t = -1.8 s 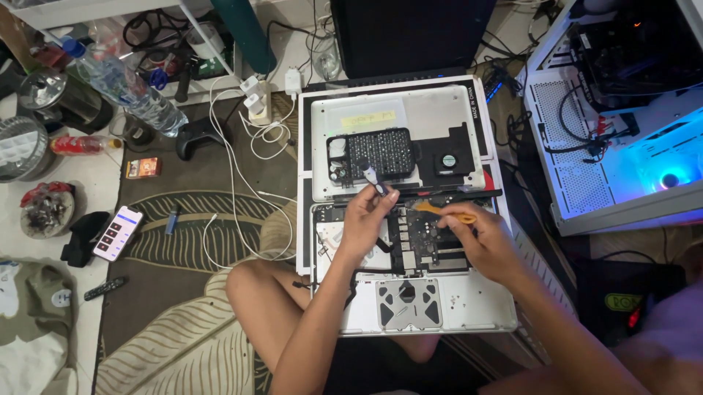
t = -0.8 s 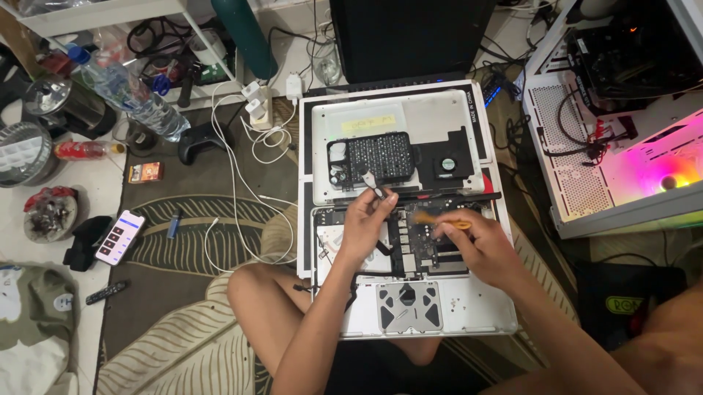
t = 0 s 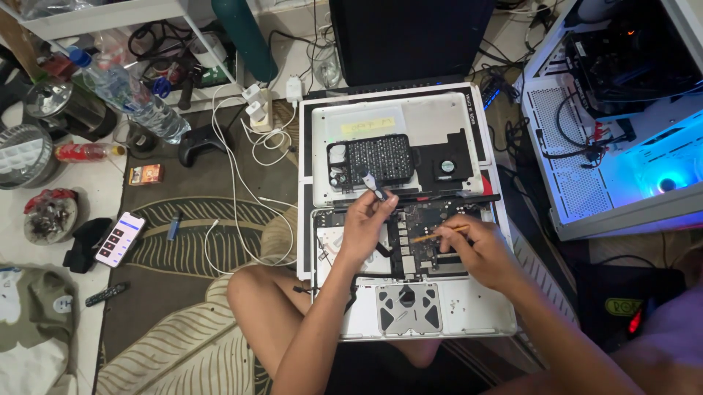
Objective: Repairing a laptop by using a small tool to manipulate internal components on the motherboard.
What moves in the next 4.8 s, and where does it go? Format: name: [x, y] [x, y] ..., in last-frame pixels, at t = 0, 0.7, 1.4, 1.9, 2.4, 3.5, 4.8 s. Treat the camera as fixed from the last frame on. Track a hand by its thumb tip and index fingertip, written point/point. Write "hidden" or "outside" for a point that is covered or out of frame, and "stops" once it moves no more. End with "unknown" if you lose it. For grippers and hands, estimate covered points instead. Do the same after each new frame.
small orange-handled brush: [438, 234] [442, 228] [447, 227] [444, 222] [445, 226] [451, 220] [452, 226]
right hand: [444, 231]/[436, 236] [445, 229]/[438, 230] [448, 228]/[442, 231] [448, 229]/[440, 232] [449, 225]/[442, 227] [452, 227]/[447, 232] [456, 227]/[450, 235]

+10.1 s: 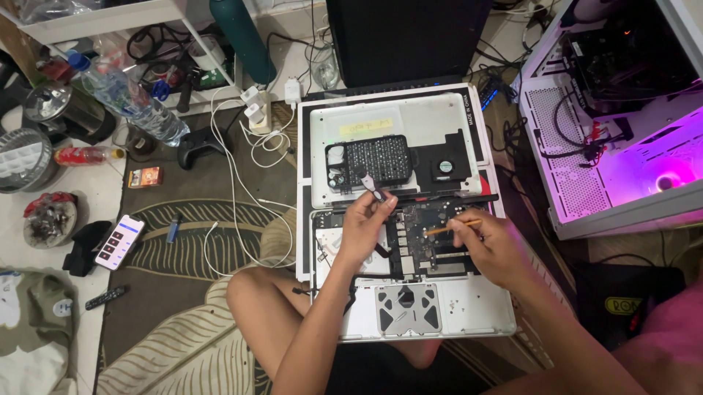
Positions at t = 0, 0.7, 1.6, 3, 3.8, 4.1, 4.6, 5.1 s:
small orange-handled brush: [453, 227] [450, 225] [453, 222] [436, 229] [442, 216] [454, 219] [469, 206] [487, 204]
right hand: [455, 225]/[450, 233] [453, 225]/[446, 232] [458, 223]/[449, 227] [441, 232]/[430, 231] [447, 224]/[436, 222] [463, 215]/[454, 218] [477, 207]/[466, 207] [487, 208]/[481, 215]

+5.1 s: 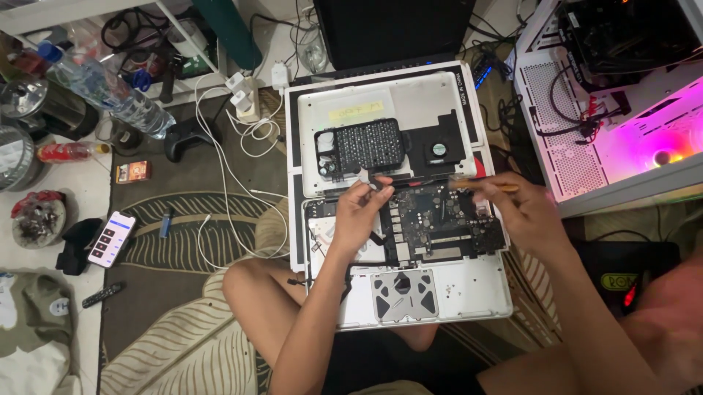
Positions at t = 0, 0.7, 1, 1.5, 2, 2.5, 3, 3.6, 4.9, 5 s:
small orange-handled brush: [483, 185] [474, 211] [473, 217] [476, 218] [476, 212] [465, 210] [436, 218] [433, 237] [437, 227] [436, 236]
left hand: [391, 193]/[392, 189] [394, 193]/[393, 189] [392, 192]/[393, 188] [392, 193]/[392, 188] [394, 194]/[393, 190] [395, 195]/[394, 193] [393, 193]/[390, 203] [394, 194]/[393, 192] stops
right hand: [483, 190]/[477, 197] [476, 208]/[473, 219] [481, 208]/[476, 221] [478, 208]/[475, 222] [480, 207]/[477, 216] [465, 211]/[462, 219] [439, 223]/[433, 227] [434, 235]/[431, 245] [440, 234]/[433, 233] [441, 234]/[434, 236]

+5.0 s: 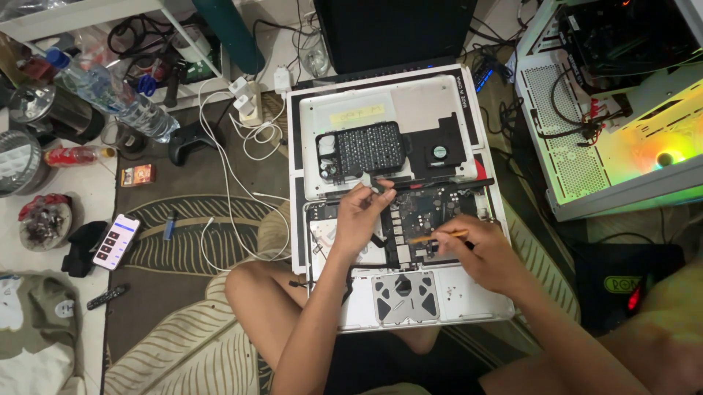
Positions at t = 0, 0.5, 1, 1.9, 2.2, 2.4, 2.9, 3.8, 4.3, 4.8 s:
small orange-handled brush: [437, 236] [456, 219] [454, 222] [483, 207] [489, 214] [500, 219] [510, 229] [534, 207] [535, 222] [529, 210]
left hand: [392, 193]/[393, 192] [395, 194]/[394, 194] [395, 195]/[393, 200] [394, 194]/[394, 195] [392, 194]/[394, 187] [391, 194]/[394, 185] [391, 193]/[393, 184] [390, 193]/[393, 184] [391, 193]/[394, 184] [390, 193]/[384, 205]
right hand: [442, 234]/[435, 236] [456, 222]/[451, 223] [454, 225]/[450, 226] [484, 207]/[479, 216] [494, 212]/[489, 222] [507, 212]/[501, 221] [512, 223]/[505, 237] [541, 204]/[536, 215] [535, 212]/[533, 226] [535, 207]/[529, 217]

